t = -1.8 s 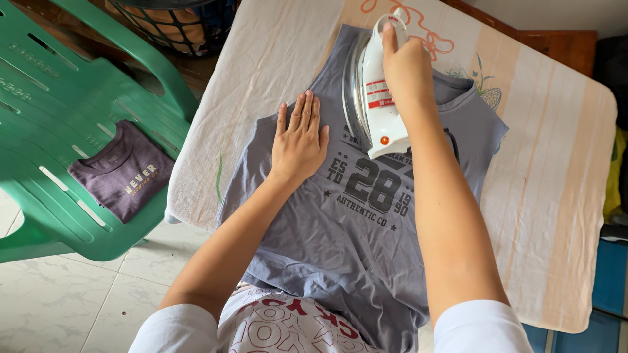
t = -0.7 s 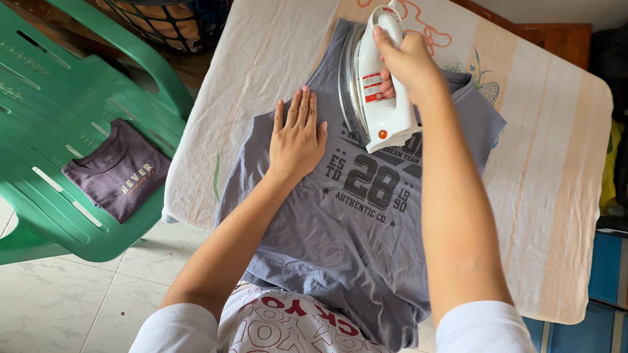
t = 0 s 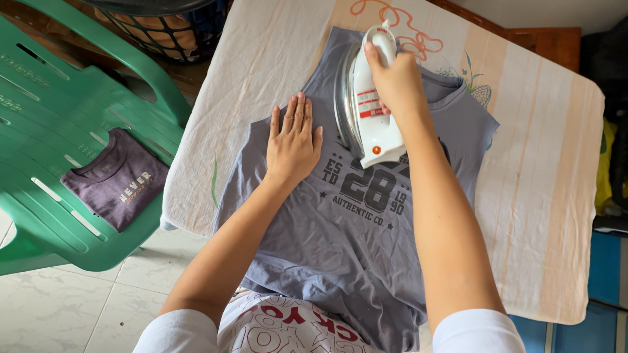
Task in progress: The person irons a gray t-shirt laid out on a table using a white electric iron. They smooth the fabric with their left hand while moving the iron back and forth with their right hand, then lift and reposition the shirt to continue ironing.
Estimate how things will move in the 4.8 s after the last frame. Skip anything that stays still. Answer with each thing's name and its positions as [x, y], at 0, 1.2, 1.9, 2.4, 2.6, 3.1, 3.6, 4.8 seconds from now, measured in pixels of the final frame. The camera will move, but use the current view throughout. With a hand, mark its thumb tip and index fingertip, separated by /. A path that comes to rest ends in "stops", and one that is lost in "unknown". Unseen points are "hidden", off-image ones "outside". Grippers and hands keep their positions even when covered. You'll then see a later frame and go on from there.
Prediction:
white electric iron: [370, 99] [367, 83] [369, 94] [368, 91] [369, 100] [367, 82] [369, 100] [372, 100]
right hand: [365, 43]/[378, 80] [361, 24]/[378, 62] [363, 35]/[379, 72] [361, 32]/[375, 69] [365, 45]/[377, 82] [360, 23]/[376, 59] [363, 44]/[378, 82] [365, 45]/[381, 80]

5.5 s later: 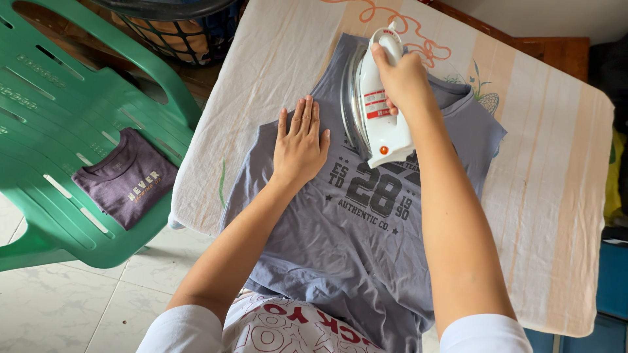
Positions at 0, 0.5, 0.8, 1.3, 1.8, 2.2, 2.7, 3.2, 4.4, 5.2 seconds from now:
white electric iron: [378, 99] [370, 92] [364, 81] [360, 62] [364, 82] [360, 67] [356, 53] [363, 85] [354, 52] [362, 86]
right hand: [373, 45]/[386, 79] [370, 41]/[383, 76] [359, 25]/[374, 62] [355, 3]/[368, 37] [357, 25]/[372, 61] [351, 7]/[370, 39] outside/[368, 21] [354, 32]/[369, 64] outside/[363, 24] [352, 31]/[368, 67]

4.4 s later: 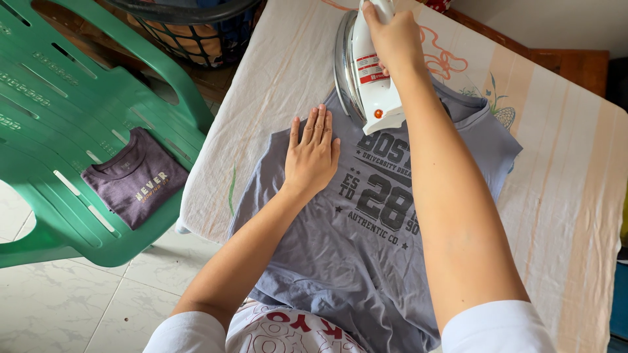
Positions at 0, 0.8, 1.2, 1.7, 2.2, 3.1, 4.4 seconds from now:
white electric iron: [371, 65] [377, 99] [374, 87] [371, 72] [374, 85] [372, 88] [375, 113]
right hand: [363, 3]/[381, 37] [372, 45]/[385, 81] [368, 28]/[383, 63] [363, 13]/[377, 44] [364, 31]/[379, 63] [362, 30]/[378, 66] [367, 61]/[382, 95]

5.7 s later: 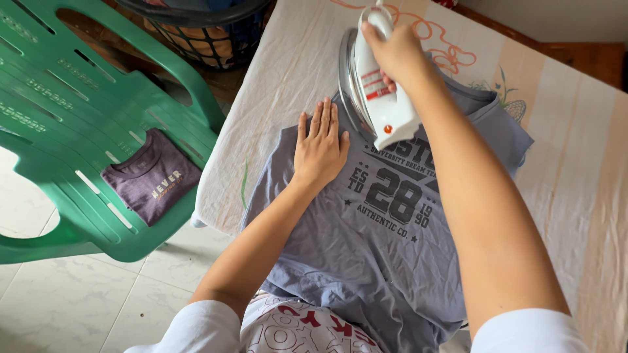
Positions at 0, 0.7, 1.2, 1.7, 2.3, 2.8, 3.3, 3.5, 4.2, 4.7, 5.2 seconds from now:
white electric iron: [377, 81] [381, 90] [374, 67] [388, 110] [378, 83] [377, 81] [423, 154] [451, 177] [401, 139] [441, 166] [451, 180]
left hand: [346, 132]/[331, 103] [340, 130]/[331, 103] [340, 130]/[332, 103] [341, 133]/[333, 105] [341, 134]/[331, 106] [342, 136]/[332, 109] [344, 140]/[333, 112] [335, 143]/[323, 113] [286, 133]/[274, 136] [290, 133]/[276, 140] [293, 129]/[279, 134]
right hand: [363, 26]/[381, 56] [372, 34]/[388, 69] [364, 7]/[385, 33] [378, 59]/[392, 92] [369, 24]/[383, 58] [366, 22]/[381, 50] [414, 113]/[426, 138] [444, 143]/[451, 162] [388, 106]/[407, 120] [433, 136]/[445, 155] [450, 162]/[461, 167]

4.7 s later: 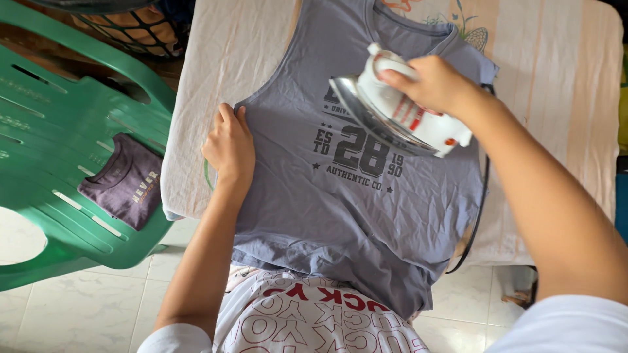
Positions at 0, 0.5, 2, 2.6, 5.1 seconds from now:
white electric iron: [400, 106] [413, 119] [609, 112] [599, 121] outside
gray sleeveless Boston t-shirt: [355, 167] [357, 166] [349, 165] [348, 165] [335, 170]
left hand: [241, 108]/[230, 119] [244, 102]/[231, 112] [241, 102]/[230, 112] [241, 105]/[230, 112] outside
right hand: [384, 76]/[404, 94] [410, 100]/[424, 104] outside/[623, 122] [622, 152]/[584, 147] [534, 1]/outside

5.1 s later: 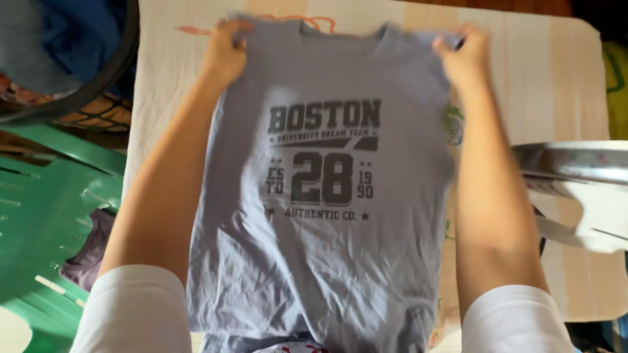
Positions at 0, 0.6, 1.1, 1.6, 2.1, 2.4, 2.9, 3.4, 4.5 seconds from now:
gray sleeveless Boston t-shirt: [321, 204] [314, 211] [314, 209] [314, 202] [319, 187] [317, 179] [316, 179] [316, 175] [317, 169]
left hand: [239, 36]/[246, 22] [277, 10]/[268, 7] unknown
right hand: [442, 39]/[461, 29] [397, 32]/[406, 30] [400, 31]/[416, 33] [384, 102]/[396, 80] [414, 158]/[429, 166] [418, 150]/[417, 150] [427, 153]/[436, 153] [425, 177]/[423, 181] [432, 235]/[431, 239]

